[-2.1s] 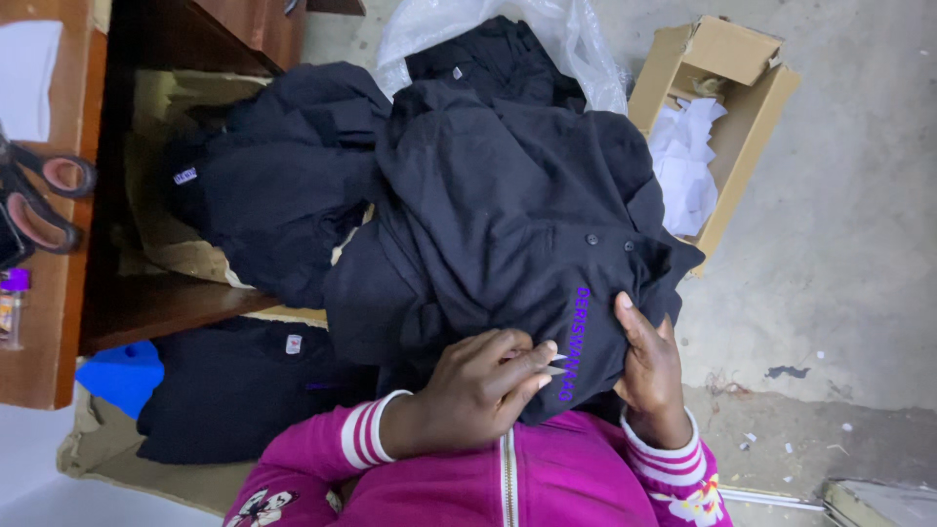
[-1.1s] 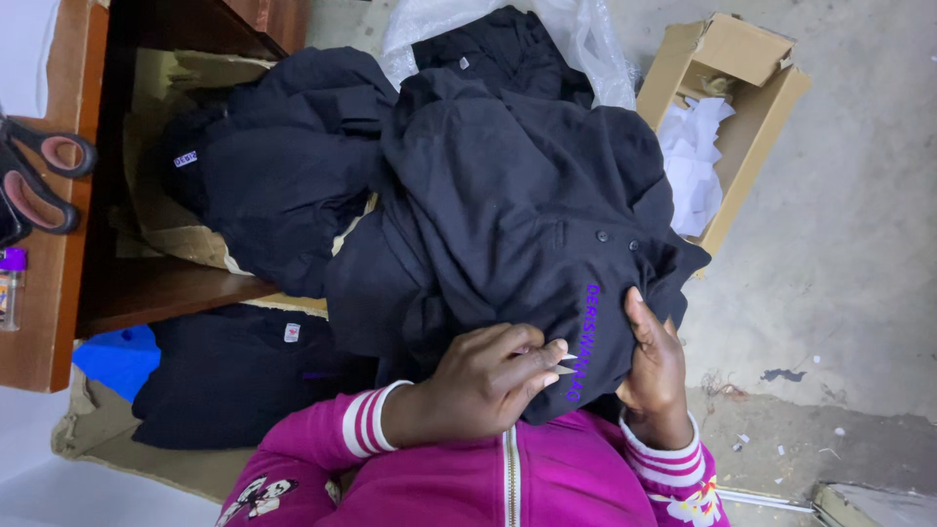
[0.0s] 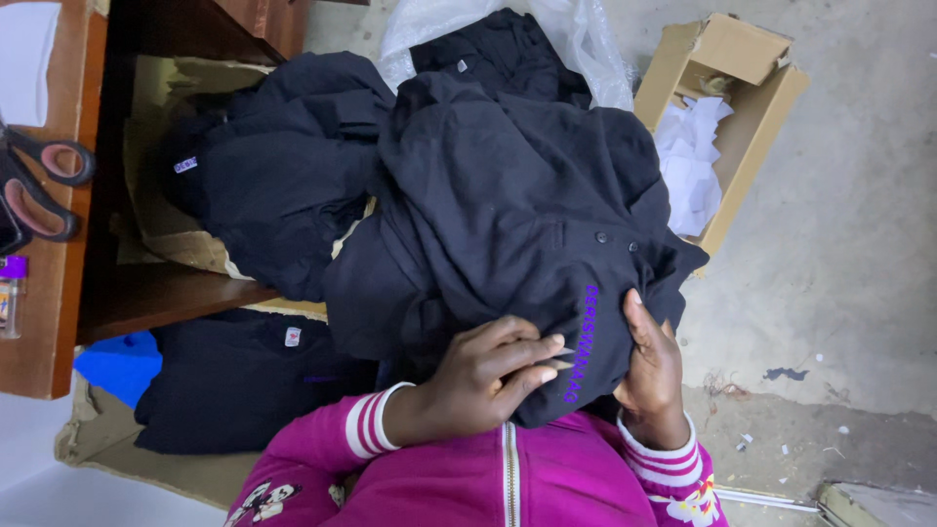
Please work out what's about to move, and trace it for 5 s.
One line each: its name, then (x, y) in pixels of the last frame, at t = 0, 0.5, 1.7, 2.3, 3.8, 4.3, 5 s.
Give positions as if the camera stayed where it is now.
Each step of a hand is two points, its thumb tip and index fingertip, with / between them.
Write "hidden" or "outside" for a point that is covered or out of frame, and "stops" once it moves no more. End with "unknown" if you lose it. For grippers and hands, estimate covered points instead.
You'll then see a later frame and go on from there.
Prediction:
left hand: (552, 378)/(564, 353) (549, 386)/(565, 363) (552, 372)/(560, 341) (548, 394)/(562, 367) (550, 384)/(562, 365) (550, 397)/(559, 369) (549, 395)/(561, 365)
right hand: (626, 316)/(617, 295) (640, 300)/(618, 285) (584, 423)/(580, 339) (579, 370)/(583, 349) (581, 364)/(579, 328) (584, 349)/(585, 321) (584, 346)/(595, 315)

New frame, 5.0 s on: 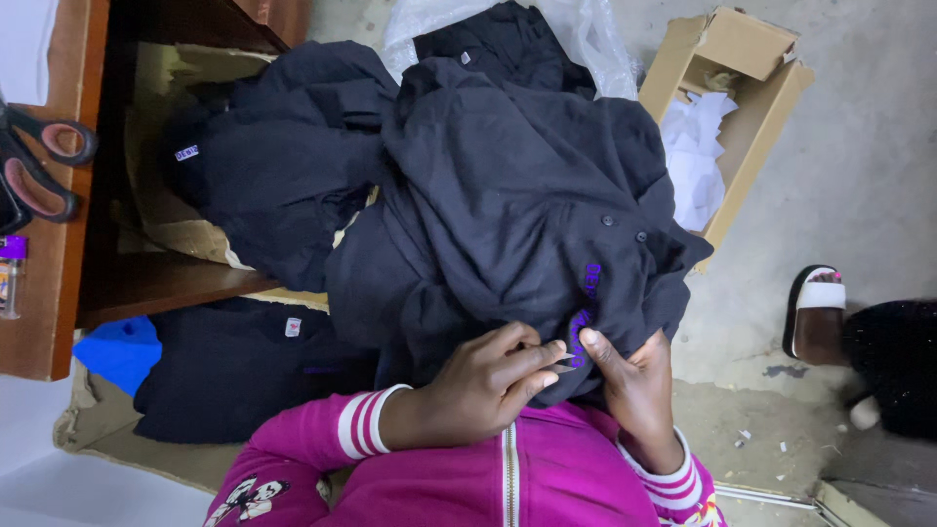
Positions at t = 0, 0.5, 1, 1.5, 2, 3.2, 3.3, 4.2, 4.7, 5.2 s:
small thread snips: (555, 362) (561, 357) (511, 448) (542, 299) hidden hidden outside (506, 211) (522, 367) (464, 306)
black polo shirt with purple lettering: (533, 233) (536, 219) (525, 267) (544, 230) (501, 398) stops
black polo shirt with purple lettering: (507, 47) (507, 47) (507, 47) (507, 47) (502, 153) outside (536, 50) (663, 134) (726, 113) (548, 190)
left hand: (552, 384)/(565, 354) (556, 370)/(568, 353) (521, 490)/(548, 475) (553, 276)/(583, 271) (501, 115)/(506, 129) outside/(562, 1) outside (519, 142)/(513, 145) (575, 336)/(548, 337) (497, 325)/(480, 270)
right hand: (588, 336)/(600, 306) (591, 330)/(589, 313) (618, 350)/(572, 336) (697, 317)/(703, 327) (410, 327)/(422, 278) (550, 250)/(552, 233) (545, 247)/(578, 200) (738, 160)/(696, 152) (889, 43)/(870, 5) (610, 259)/(596, 268)

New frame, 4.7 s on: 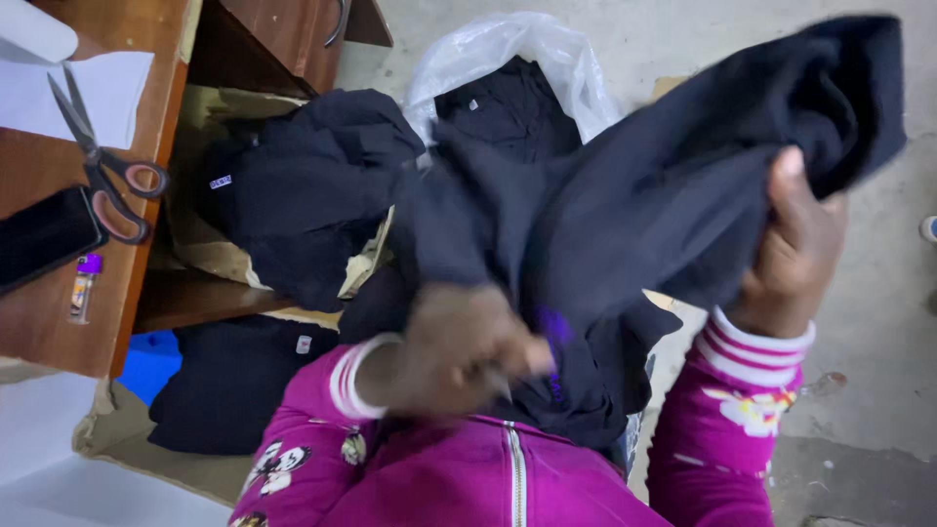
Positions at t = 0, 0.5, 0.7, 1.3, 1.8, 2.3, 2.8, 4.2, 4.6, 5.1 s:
small thread snips: (501, 382) (462, 335) (438, 354) (465, 245) (483, 320) (504, 411) (516, 333) (543, 318) (542, 319) (533, 326)
black polo shirt with purple lettering: (644, 205) (531, 243) (521, 247) (537, 262) (586, 239) (510, 280) (513, 273) stops
left hand: (539, 359)/(521, 360) (489, 352)/(477, 304) (478, 368)/(463, 365) (503, 268)/(495, 219) (448, 336)/(451, 340) (529, 415)/(547, 395) (535, 354)/(530, 300) (550, 335)/(551, 314) (547, 331)/(553, 318) (541, 343)/(544, 322)
right hand: (773, 152)/(764, 121) (584, 299)/(574, 306) (563, 359)/(571, 332) (583, 318)/(582, 278) (777, 147)/(770, 123) (613, 315)/(597, 294) (553, 332)/(558, 306) (594, 315)/(599, 299) stops

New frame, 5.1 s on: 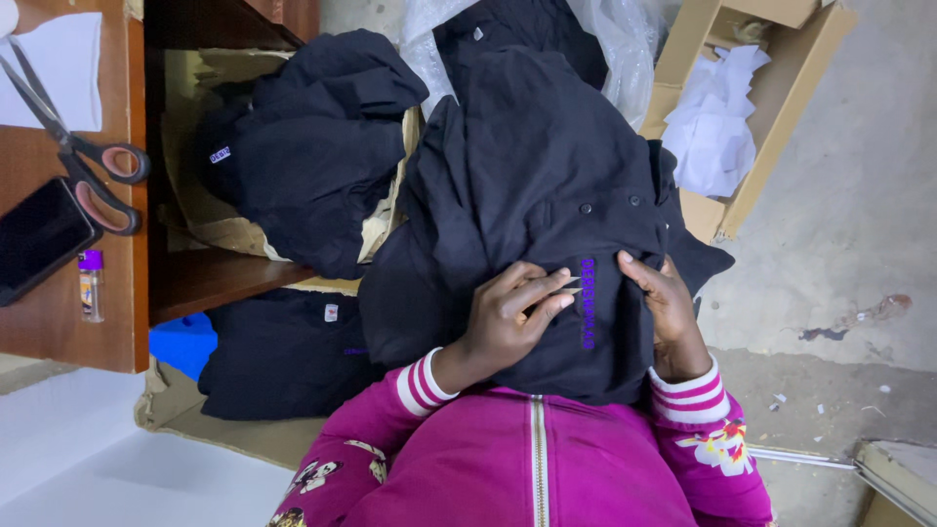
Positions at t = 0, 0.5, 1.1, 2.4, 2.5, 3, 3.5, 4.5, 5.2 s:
small thread snips: (562, 285) (565, 286) (570, 283) (569, 294) (569, 294) (568, 293) (569, 292) (570, 303) (572, 300)
left hand: (572, 303)/(575, 280) (572, 303)/(575, 281) (576, 297)/(582, 283) (573, 314)/(577, 293) (574, 313)/(577, 292) (575, 313)/(581, 291) (575, 309)/(580, 293) (572, 323)/(576, 303) (569, 313)/(579, 304)

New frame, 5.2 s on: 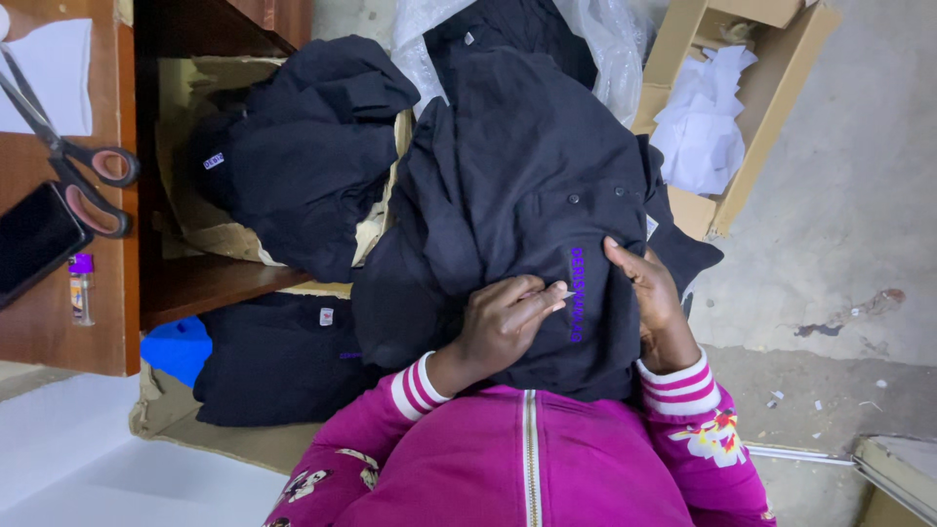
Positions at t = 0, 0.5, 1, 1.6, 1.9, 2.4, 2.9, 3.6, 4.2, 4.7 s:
small thread snips: (561, 294) (560, 287) (567, 313) (563, 301) (562, 300) (565, 304) (564, 297) (565, 321) stops
left hand: (558, 308)/(568, 298) (561, 302)/(566, 286) (568, 333)/(570, 317) (564, 319)/(567, 304) (564, 318)/(569, 304) (566, 317)/(571, 308) (562, 311)/(569, 303) (567, 338)/(570, 320) (567, 333)/(570, 314) (567, 327)/(572, 319)
right hand: (606, 245)/(603, 247) (618, 256)/(606, 246) (590, 284)/(590, 260) (600, 282)/(596, 260) (600, 280)/(595, 257) (597, 285)/(595, 261) (597, 282)/(595, 260) (620, 282)/(614, 263) (615, 282)/(613, 261) (607, 283)/(606, 262)

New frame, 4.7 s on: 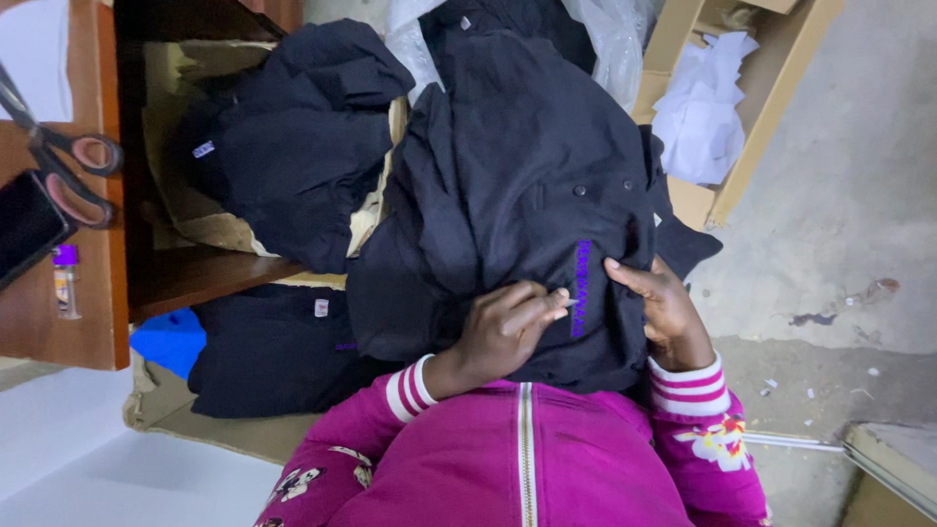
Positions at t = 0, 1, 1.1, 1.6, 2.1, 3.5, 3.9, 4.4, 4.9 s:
small thread snips: (562, 303) (560, 323) (560, 323) (569, 321) (566, 313) (519, 388) (521, 262) (473, 131) (401, 153)
black polo shirt with purple lettering: (527, 202) (523, 201) (524, 201) (526, 199) (524, 200) (527, 219) (532, 224) (483, 332) (483, 332)
black polo shirt with purple lettering: (508, 16) (508, 16) (508, 16) (508, 16) (508, 16) (508, 16) (508, 16) (508, 16) (446, 96)
left hand: (565, 317)/(571, 308) (565, 340)/(565, 328) (565, 339)/(566, 327) (568, 336)/(573, 327) (563, 330)/(568, 319) (549, 406)/(580, 410) (529, 278)/(559, 273) (496, 140)/(511, 144) (418, 152)/(419, 155)
right hand: (606, 271)/(605, 250) (617, 254)/(609, 245) (620, 253)/(612, 244) (614, 254)/(605, 245) (614, 256)/(605, 246) (590, 306)/(566, 307) (695, 272)/(730, 253) (468, 328)/(481, 273) (450, 382)/(471, 313)

